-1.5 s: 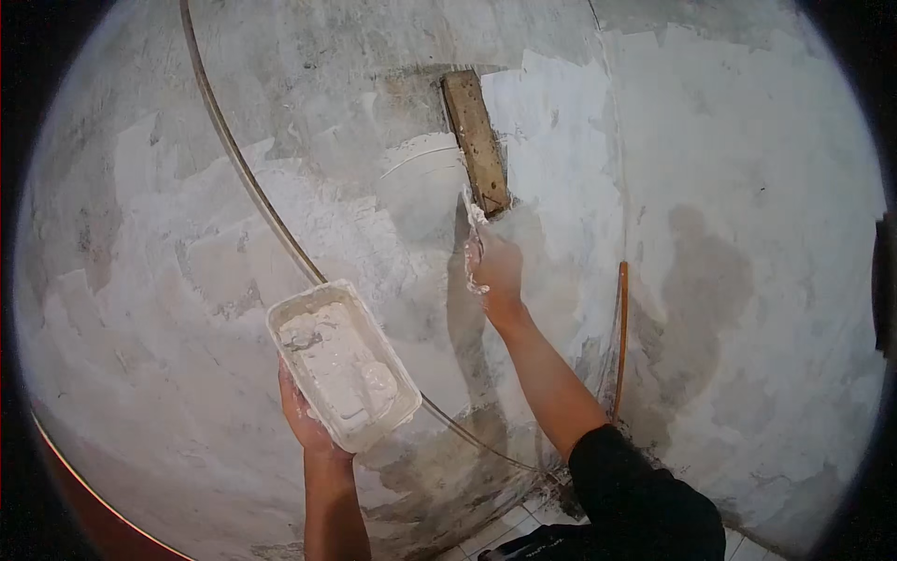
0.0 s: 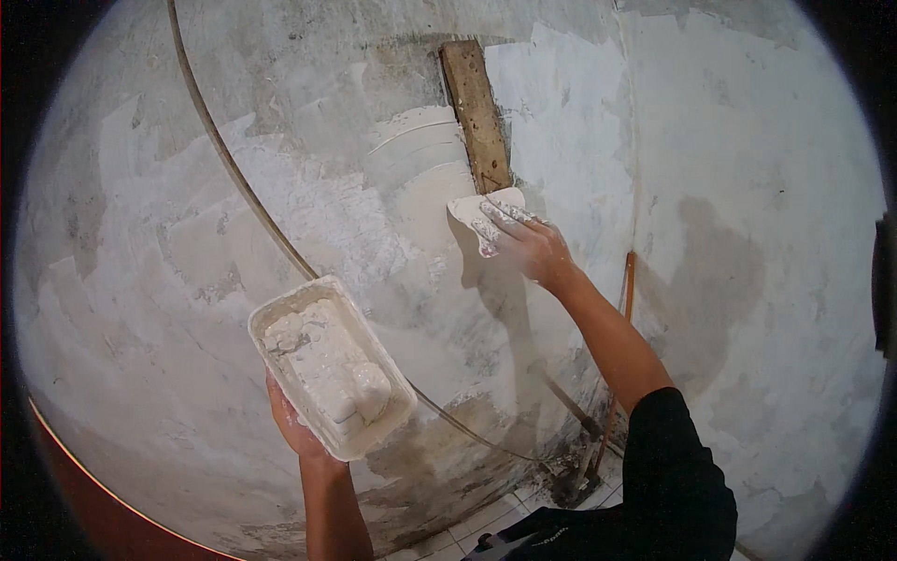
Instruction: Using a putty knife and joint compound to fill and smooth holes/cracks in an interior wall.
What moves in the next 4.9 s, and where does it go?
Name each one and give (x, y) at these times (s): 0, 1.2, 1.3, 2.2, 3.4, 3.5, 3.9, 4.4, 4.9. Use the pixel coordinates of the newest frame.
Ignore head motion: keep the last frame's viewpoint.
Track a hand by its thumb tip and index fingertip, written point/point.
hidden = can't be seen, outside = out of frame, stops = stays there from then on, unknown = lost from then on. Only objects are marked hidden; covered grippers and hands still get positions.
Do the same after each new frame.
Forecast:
plastic tub of joint compound: (332, 366) (501, 336) (496, 342) (288, 404) (191, 426) (196, 419) (211, 390) (205, 394) (118, 334)
wide putty knife: (485, 215) (563, 242) (556, 223) (459, 165) (402, 123) (398, 126) (375, 138) (346, 139) (294, 126)
left hand: (270, 371)/(292, 337) (457, 341)/(473, 308) (449, 347)/(467, 312) (224, 406)/(246, 366) (136, 414)/(155, 374) (141, 408)/(161, 369) (162, 385)/(183, 347) (152, 381)/(175, 346) (70, 336)/(85, 279)
right hand: (505, 245)/(491, 228) (570, 264)/(558, 246) (559, 247)/(553, 225) (470, 183)/(472, 155) (405, 132)/(421, 98) (401, 138)/(417, 105) (381, 144)/(392, 121) (347, 147)/(352, 115) (296, 122)/(308, 93)

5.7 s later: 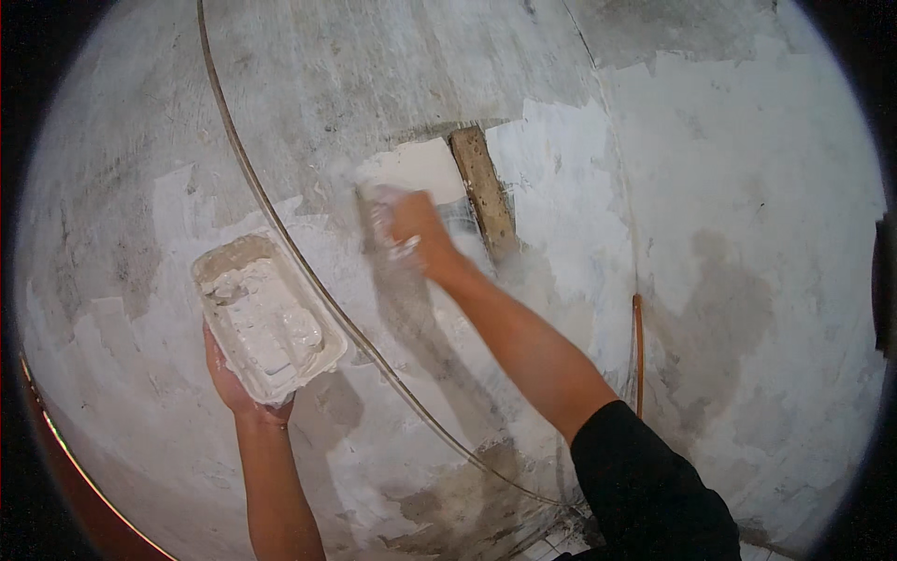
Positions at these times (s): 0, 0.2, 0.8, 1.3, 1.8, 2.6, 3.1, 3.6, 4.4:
plastic tub of joint compound: (269, 318) (276, 320) (257, 318) (235, 314) (207, 327) (156, 349) (181, 403) (384, 283) (567, 258)
wide putty knife: (378, 206) (454, 169) (424, 169) (376, 192) (309, 249) (289, 195) (277, 252) (538, 128) (609, 214)
left hand: (211, 317)/(238, 279) (211, 316)/(242, 278) (207, 309)/(232, 280) (193, 308)/(214, 283) (160, 320)/(183, 290) (113, 339)/(133, 308) (146, 393)/(161, 370) (315, 275)/(349, 242) (546, 251)/(551, 239)
right hand: (381, 217)/(385, 218) (456, 171)/(455, 155) (422, 183)/(423, 160) (375, 196)/(381, 183) (306, 258)/(316, 246) (282, 200)/(298, 197) (275, 248)/(282, 240) (547, 126)/(547, 126) (623, 213)/(616, 209)

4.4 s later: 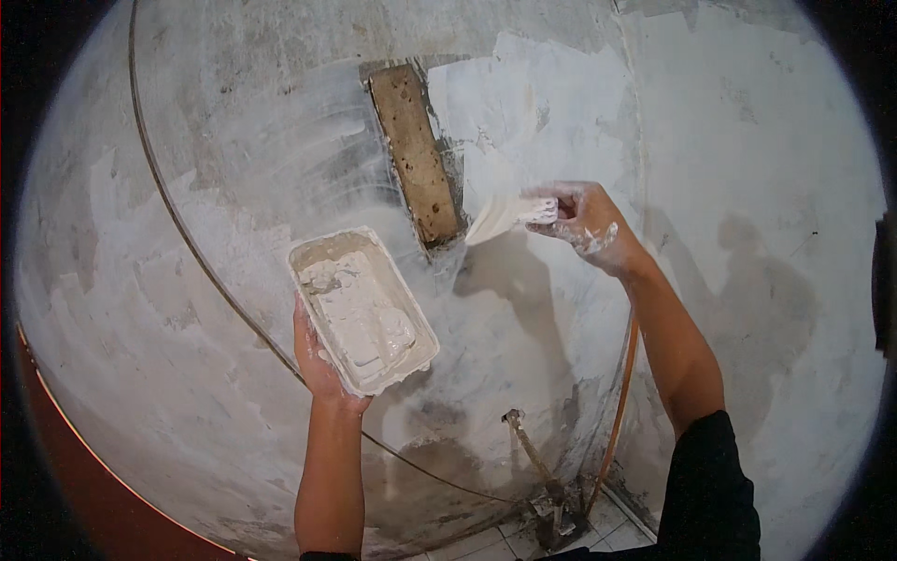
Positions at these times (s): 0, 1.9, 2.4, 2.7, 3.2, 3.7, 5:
plastic tub of joint compound: (363, 310) (368, 357) (386, 350) (426, 319) (481, 287) hidden (486, 227)
wide putty knife: (505, 216) (461, 291) (518, 214) (515, 190) (573, 180) (577, 161) (546, 111)
left hand: (302, 300)/(336, 270) (319, 347)/(345, 322) (332, 341)/(364, 312) (374, 309)/(402, 282) (437, 279)/(457, 255) unknown
right hand: (536, 217)/(528, 206) (471, 306)/(469, 304) (535, 217)/(537, 213) (529, 194)/(544, 187) (581, 181)/(601, 185) (590, 167)/(603, 167) (566, 113)/(566, 117)

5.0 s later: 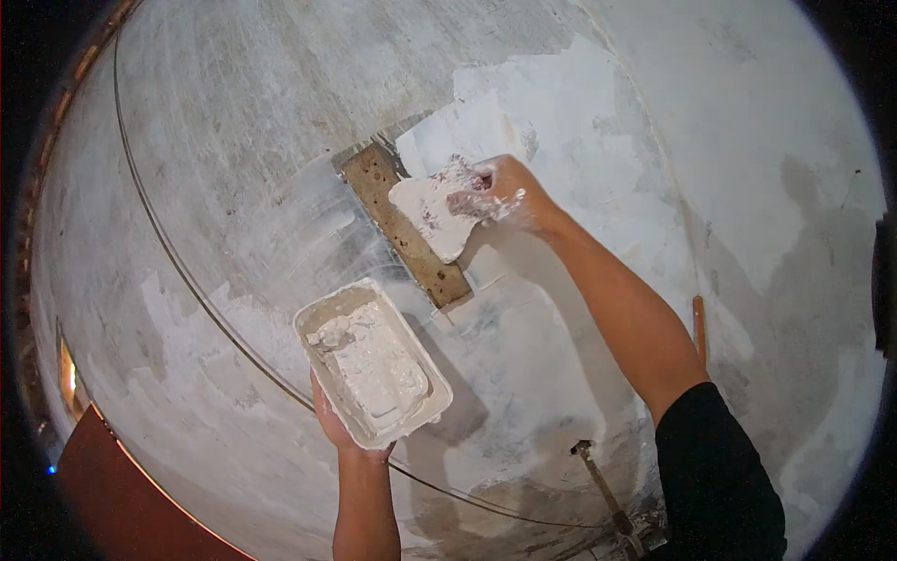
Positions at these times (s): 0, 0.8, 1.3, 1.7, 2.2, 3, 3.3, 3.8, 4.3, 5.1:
plastic tub of joint compound: (371, 363) (398, 338) (388, 359) (382, 362) (369, 347) (349, 324) (330, 358) (310, 381) (341, 352) (392, 333)
wide putty knife: (435, 208) (468, 193) (504, 180) (463, 199) (518, 161) (412, 136) (439, 122) (379, 151) (414, 150) (461, 194)
left hand: (317, 367)/(342, 333) (349, 341)/(375, 308) (326, 364)/(359, 321) (323, 366)/(353, 324) unknown
right hand: (453, 203)/(467, 199) (482, 194)/(510, 187) (517, 185)/(539, 167) (468, 208)/(487, 196) (517, 164)/(536, 145) (431, 140)/(463, 126) (469, 116)/(485, 113) (388, 163)/(424, 154) (438, 154)/(451, 145) (466, 206)/(491, 195)

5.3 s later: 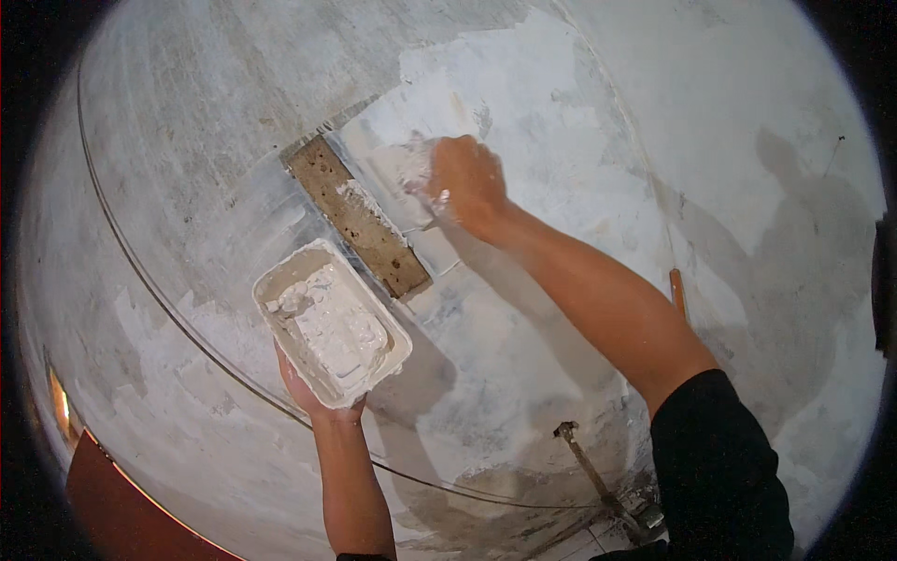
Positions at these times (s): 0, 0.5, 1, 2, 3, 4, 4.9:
plastic tub of joint compound: (332, 323) (295, 361) (305, 366) (292, 416) (235, 475) (184, 520) hidden
wide putty knife: (404, 177) (410, 216) (400, 228) (453, 279) (317, 387) (264, 480) (334, 430)
left hand: (279, 331)/(302, 292) (246, 366)/(268, 328) (262, 374)/(281, 340) (254, 421)/(269, 393) (208, 470)/(218, 454) (166, 511)/(169, 500) unknown
right hand: (412, 187)/(449, 172) (414, 227)/(446, 206) (406, 238)/(435, 220) (449, 284)/(474, 260) (312, 388)/(328, 387) (263, 489)/(273, 481) (337, 443)/(358, 446)

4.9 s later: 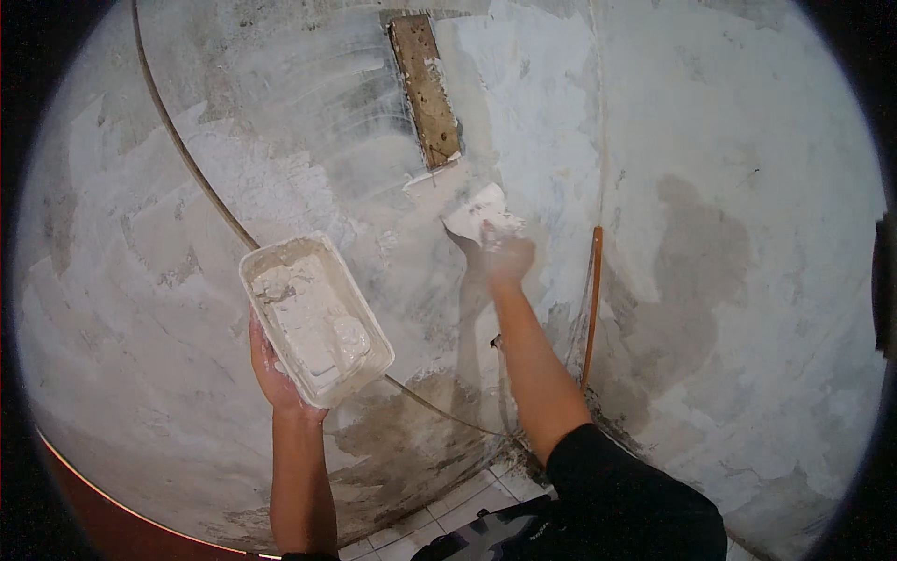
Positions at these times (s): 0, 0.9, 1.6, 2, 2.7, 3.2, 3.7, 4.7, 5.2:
plastic tub of joint compound: hidden (302, 304) (293, 268) (302, 258) (298, 296) (324, 299) (318, 316) (323, 333) (385, 298)
wide putty knife: (478, 216) (436, 153) (432, 52) (436, 43) (521, 130) (471, 186) (454, 184) (389, 214) (482, 223)
right hand: (487, 226)/(501, 234) (426, 191)/(432, 176) (449, 109)/(442, 69) (445, 102)/(444, 64) (528, 179)/(525, 140) (483, 198)/(483, 189) (457, 183)/(460, 181) (388, 223)/(406, 206) (486, 230)/(498, 224)

